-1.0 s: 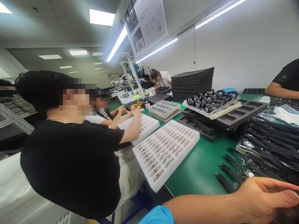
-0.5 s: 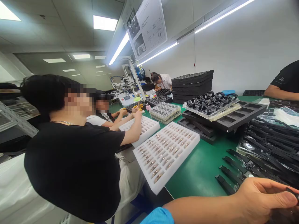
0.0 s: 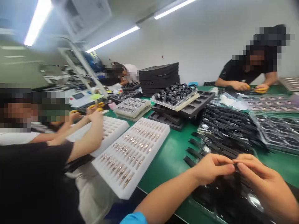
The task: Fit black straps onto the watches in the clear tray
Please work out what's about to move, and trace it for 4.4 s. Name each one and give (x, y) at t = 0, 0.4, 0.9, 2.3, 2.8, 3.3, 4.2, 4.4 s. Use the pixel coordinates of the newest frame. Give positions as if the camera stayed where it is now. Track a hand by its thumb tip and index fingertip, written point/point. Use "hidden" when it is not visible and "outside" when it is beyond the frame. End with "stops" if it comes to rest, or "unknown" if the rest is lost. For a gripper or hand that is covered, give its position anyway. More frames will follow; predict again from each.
black smartwatch with strap: (236, 176) (238, 180) (242, 173) (224, 160) (241, 162) (234, 161) (235, 162) (233, 164)
left hand: (239, 172)/(240, 173) (248, 175)/(241, 184) (245, 170)/(248, 178) (225, 149)/(221, 150) (240, 168)/(236, 151) (235, 165)/(237, 158) (234, 161)/(231, 155) (236, 167)/(234, 160)

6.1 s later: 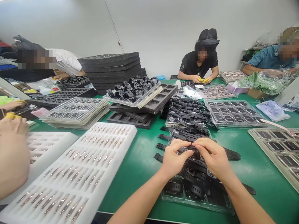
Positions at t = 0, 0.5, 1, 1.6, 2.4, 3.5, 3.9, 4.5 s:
black smartwatch with strap: (193, 150) (194, 150) (197, 153) (198, 154) (226, 195) hidden hidden hidden
black smartwatch with strap: (211, 172) (211, 172) (211, 172) (211, 172) (211, 172) (211, 149) (184, 147) (193, 155)
left hand: (192, 152)/(193, 145) (192, 151)/(193, 145) (188, 153)/(197, 148) (189, 153)/(198, 151) (188, 152)/(193, 152) (194, 154)/(196, 149) (178, 137)/(178, 132) (188, 154)/(196, 143)
right hand: (197, 144)/(193, 148) (198, 141)/(194, 145) (192, 151)/(193, 147) (196, 152)/(193, 144) (217, 194)/(218, 197) (209, 148)/(210, 153) (200, 155)/(196, 141) (194, 147)/(194, 147)

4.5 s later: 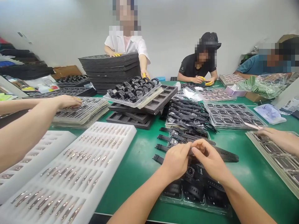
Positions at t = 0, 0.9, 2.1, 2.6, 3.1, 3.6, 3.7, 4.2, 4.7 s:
black smartwatch with strap: (192, 156) (195, 145) (191, 158) (192, 157) (196, 166) (197, 165) (197, 165) (198, 165) (195, 150)
left hand: (187, 155)/(195, 144) (188, 146)/(188, 138) (193, 153)/(192, 145) (196, 161)/(195, 152) (198, 161)/(199, 163) (200, 161)/(203, 167) (199, 161)/(202, 167) (200, 160)/(203, 166) (192, 155)/(198, 146)
right hand: (193, 147)/(193, 148) (203, 148)/(196, 136) (192, 155)/(191, 150) (196, 155)/(192, 145) (199, 140)/(198, 142) (207, 133)/(206, 136) (207, 133)/(206, 136) (207, 132)/(206, 135) (197, 142)/(194, 145)

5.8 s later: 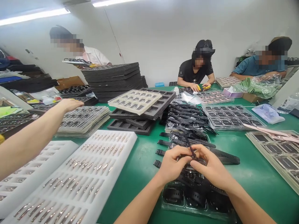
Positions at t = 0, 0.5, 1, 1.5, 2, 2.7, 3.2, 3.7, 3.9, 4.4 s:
black smartwatch with strap: (192, 157) (192, 152) (198, 154) (193, 160) (196, 155) (193, 154) (194, 156) (193, 158) (193, 155) (192, 156)
left hand: (191, 157)/(193, 157) (192, 160)/(192, 149) (194, 161)/(193, 153) (200, 171)/(196, 155) (192, 159)/(191, 151) (191, 156)/(190, 148) (194, 160)/(192, 152) (194, 161)/(194, 154) (192, 158)/(191, 148) (191, 158)/(192, 152)
right hand: (190, 160)/(188, 151) (195, 153)/(197, 152) (198, 151)/(199, 147) (198, 154)/(193, 142) (202, 152)/(197, 155) (197, 153)/(197, 151) (197, 153)/(195, 156) (196, 153)/(194, 156) (198, 152)/(196, 152) (197, 154)/(192, 154)

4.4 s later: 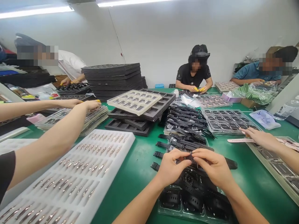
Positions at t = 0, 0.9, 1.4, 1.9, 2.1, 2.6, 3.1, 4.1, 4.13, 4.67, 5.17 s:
black smartwatch with strap: (192, 159) (191, 161) (194, 158) (197, 162) (198, 165) (202, 163) (212, 184) (206, 189) (206, 189) (206, 189) hidden
black smartwatch with strap: (189, 179) (189, 179) (189, 179) (189, 179) (189, 179) (189, 179) (189, 179) (187, 152) (186, 151) (175, 149) (191, 154)
left hand: (190, 161)/(191, 155) (190, 162)/(193, 156) (189, 160)/(190, 154) (190, 167)/(195, 165) (190, 167)/(195, 166) (188, 161)/(192, 163) (174, 148)/(178, 149) (186, 157)/(188, 144) (185, 155)/(186, 144) (175, 141)/(173, 139) (185, 155)/(187, 149)
right hand: (196, 158)/(191, 158) (194, 159)/(190, 158) (197, 154)/(194, 154) (191, 163)/(191, 157) (192, 164)/(190, 162) (199, 163)/(196, 159) (207, 182)/(203, 181) (184, 148)/(188, 149) (184, 149)/(186, 148) (187, 167)/(179, 156) (194, 150)/(195, 145)

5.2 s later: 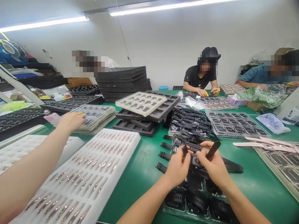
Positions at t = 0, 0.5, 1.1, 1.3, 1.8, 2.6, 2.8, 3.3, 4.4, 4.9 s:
black smartwatch with strap: (195, 156) (199, 159) (197, 159) (197, 165) (192, 157) (190, 160) (192, 160) (196, 171) (197, 158) (196, 158)
left hand: (190, 156)/(192, 150) (194, 160)/(198, 155) (199, 166)/(198, 159) (206, 174)/(202, 157) (187, 153)/(189, 150) (191, 155)/(190, 149) (193, 158)/(192, 152) (197, 162)/(202, 171) (195, 162)/(198, 151) (193, 163)/(200, 158)
right hand: (199, 151)/(200, 146) (199, 155)/(198, 152) (203, 154)/(204, 152) unknown

